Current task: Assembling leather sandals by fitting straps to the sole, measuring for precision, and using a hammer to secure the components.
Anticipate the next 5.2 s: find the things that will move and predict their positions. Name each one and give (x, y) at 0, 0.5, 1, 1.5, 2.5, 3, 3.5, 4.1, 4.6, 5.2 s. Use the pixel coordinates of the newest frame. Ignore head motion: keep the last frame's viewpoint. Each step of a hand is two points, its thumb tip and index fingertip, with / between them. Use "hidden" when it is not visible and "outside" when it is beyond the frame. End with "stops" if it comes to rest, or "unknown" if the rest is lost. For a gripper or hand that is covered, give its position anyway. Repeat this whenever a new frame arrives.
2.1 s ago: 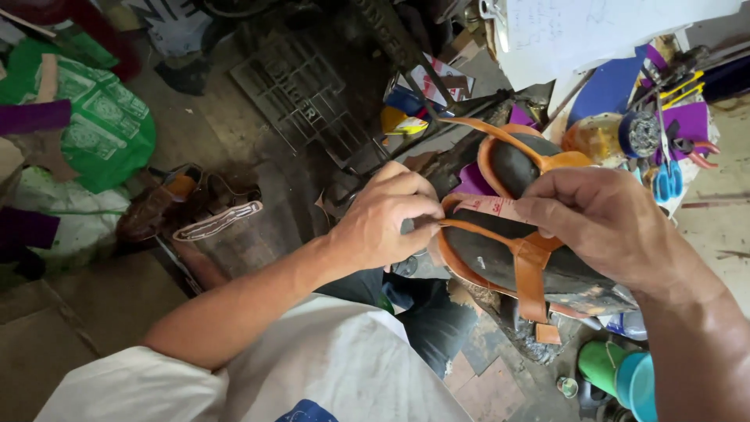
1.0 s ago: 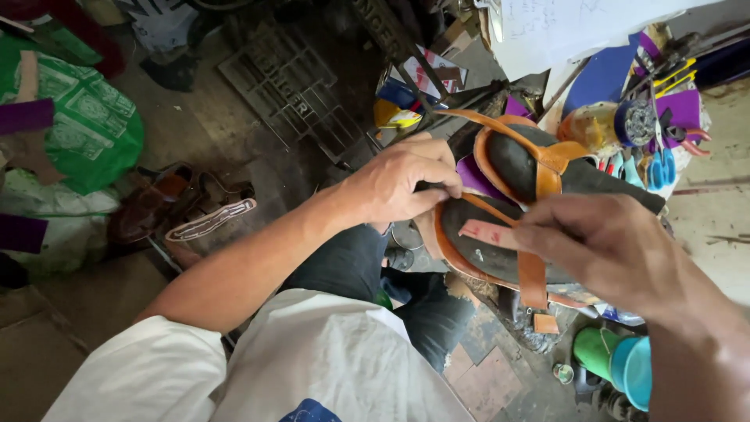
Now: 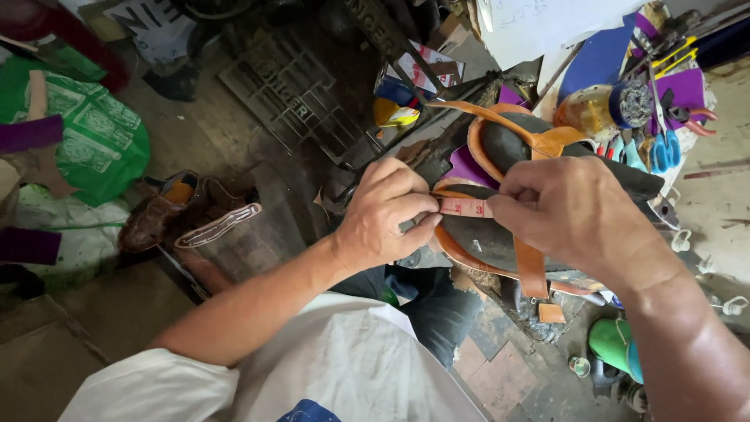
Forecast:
pink measuring tape strip: (471, 207) (473, 208) (497, 213) (507, 225) (491, 216) (497, 217) (503, 218) stops
tan leather sandal on black shoe last: (527, 246) (528, 248) (530, 247) (523, 251) (512, 239) (519, 239) (527, 241) (527, 240) (531, 243) (532, 244)
left hand: (441, 211)/(435, 207) (441, 204)/(441, 210) (444, 209)/(449, 207) (441, 208)/(453, 207) (447, 206)/(472, 206) (448, 214)/(484, 208) (448, 216)/(487, 209) (451, 208)/(488, 202) (458, 209)/(488, 199) (459, 211)/(492, 204)
right hand: (497, 200)/(510, 228) (495, 197)/(503, 219) (530, 212)/(530, 219) (526, 242)/(522, 217) (505, 249)/(500, 206) (525, 225)/(502, 211) (517, 202)/(491, 201) (529, 203)/(489, 202) (514, 217)/(488, 207) (513, 216)/(490, 204)

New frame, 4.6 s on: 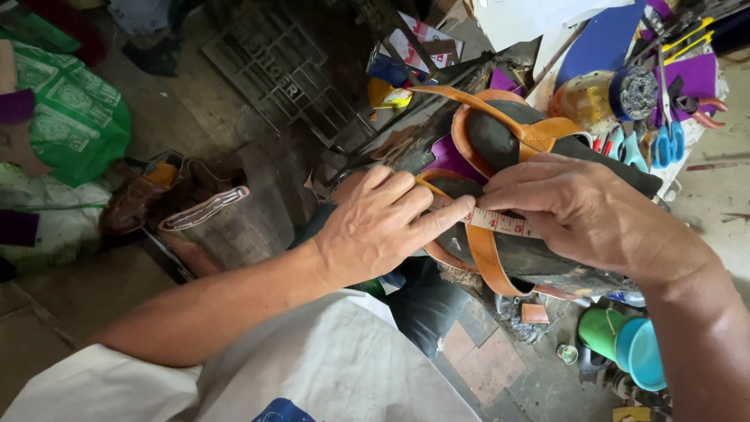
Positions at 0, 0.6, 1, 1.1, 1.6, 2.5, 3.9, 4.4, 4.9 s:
pink measuring tape strip: (490, 219) (491, 220) (490, 220) (490, 220) (492, 222) (487, 278) hidden hidden hidden
tan leather sandal on black shoe last: (513, 250) (515, 250) (513, 249) (514, 249) (513, 248) (510, 240) (506, 208) stops
left hand: (437, 210)/(470, 199) (438, 212)/(474, 205) (436, 209)/(475, 205) (437, 211)/(475, 206) (446, 215)/(471, 206) (433, 296)/(432, 307) (470, 209)/(467, 184) stops
right hand: (497, 220)/(470, 208) (497, 217)/(473, 204) (500, 213)/(476, 201) (510, 209)/(476, 200) (512, 206)/(478, 207) (518, 200)/(481, 209) (482, 224)/(517, 207) (488, 224)/(520, 211) (492, 225)/(525, 209)

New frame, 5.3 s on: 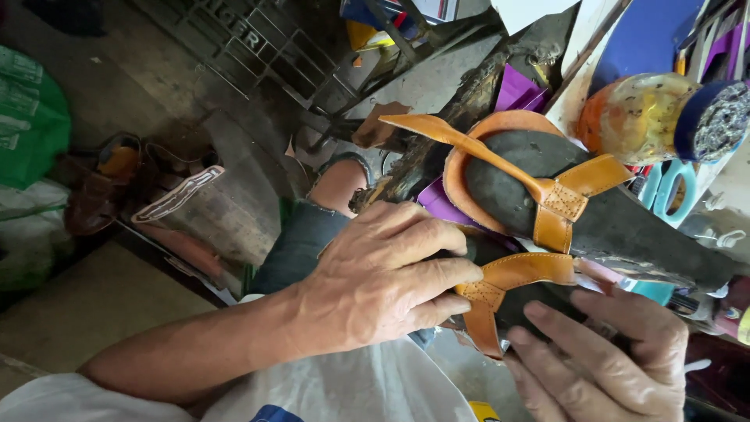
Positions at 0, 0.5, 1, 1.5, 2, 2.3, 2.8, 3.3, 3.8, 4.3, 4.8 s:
tan leather sandal on black shoe last: (521, 302) (538, 301) (541, 300) (550, 305) (555, 332) (533, 319) (532, 337) outside (428, 343) (411, 330) (399, 319)
left hand: (476, 293)/(471, 271) (477, 290)/(471, 270) (455, 312)/(465, 265) (499, 309)/(492, 280) (494, 329)/(488, 281) (476, 331)/(487, 292) (454, 343)/(482, 325) outside (398, 335)/(410, 317) (386, 323)/(395, 298) (386, 330)/(403, 289)
right hand: (516, 356)/(535, 328) (524, 312)/(504, 309) (501, 322)/(496, 307) (478, 329)/(493, 307) (603, 381)/(662, 344) (584, 362)/(624, 308) (581, 388)/(639, 365) outside (442, 375)/(470, 356) (423, 358)/(438, 342) (392, 317)/(402, 310)

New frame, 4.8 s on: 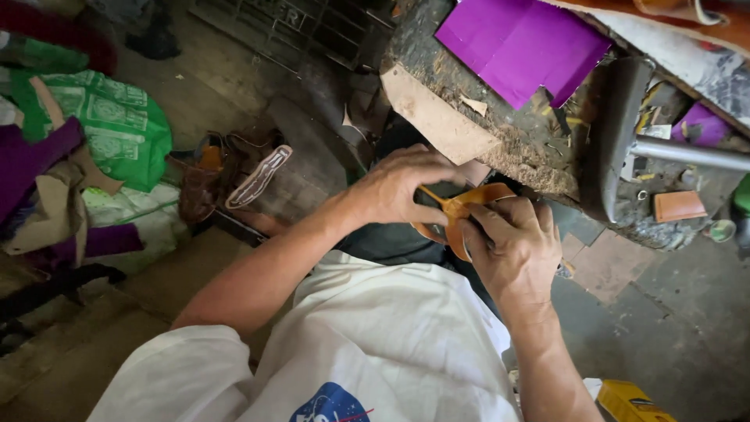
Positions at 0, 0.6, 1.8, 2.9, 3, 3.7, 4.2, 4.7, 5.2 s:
tan leather sandal on black shoe last: (469, 217) (477, 222) (481, 218) (495, 229) (496, 230) (500, 233) (495, 231) (488, 230) (479, 228)
cobbler's hammer with metal handle: (630, 143) (630, 143) (630, 143) (633, 147) (634, 148) (704, 173) (687, 176) (669, 178) (669, 178)
left hand: (454, 227)/(468, 181) (453, 225)/(466, 200) (454, 219)/(463, 196) (458, 217)/(466, 203) stops
right hand: (461, 219)/(473, 210) (467, 222)/(477, 215) (474, 220)/(483, 210) (662, 167)/(682, 148) (664, 160)/(678, 134) (700, 160)/(706, 161) (601, 91)/(615, 126) (699, 121)/(693, 129) (491, 212)/(495, 207)

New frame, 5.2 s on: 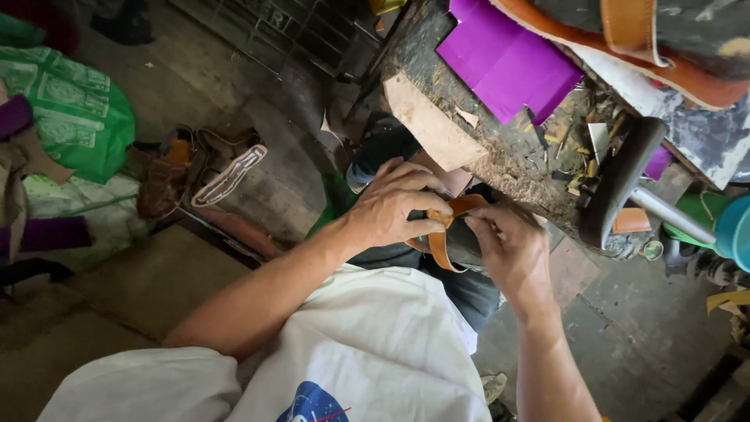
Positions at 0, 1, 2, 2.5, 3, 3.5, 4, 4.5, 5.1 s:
tan leather sandal on black shoe last: (457, 234) (451, 238) (477, 240) (475, 239) (463, 234) (453, 234) (448, 232) (449, 235) (471, 239)
right hand: (470, 220)/(474, 215) (452, 214)/(455, 216) (584, 167)/(591, 143) (571, 154)/(570, 152) (481, 241)/(479, 238) (457, 230)/(455, 229) (448, 228)/(449, 229) (448, 229)/(446, 231) (649, 214)/(674, 193)

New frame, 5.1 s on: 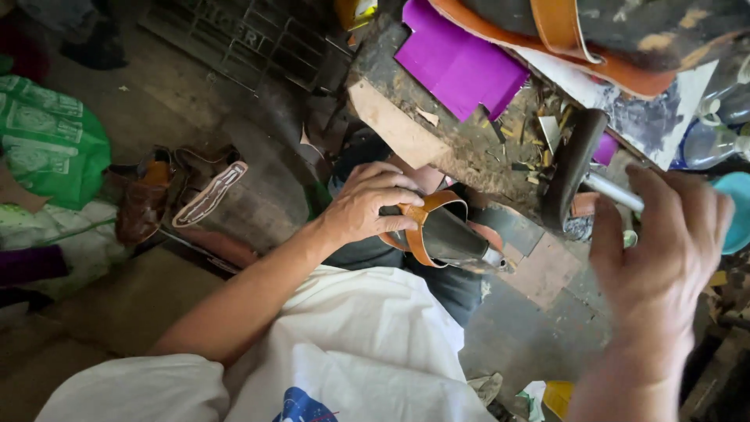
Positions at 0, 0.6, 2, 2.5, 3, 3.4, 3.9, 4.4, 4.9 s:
cobbler's hammer with metal handle: (582, 176) (511, 287) (482, 232) (468, 227) (437, 258) (437, 258) (444, 259) (462, 280) (464, 266)
right hand: (599, 196)/(619, 175) (532, 289)/(529, 286) (477, 260)/(483, 258) (471, 257)/(474, 249) (468, 278)/(454, 244) (476, 288)/(461, 264) (447, 281)/(449, 266) (448, 287)/(444, 281) (454, 282)/(457, 267)

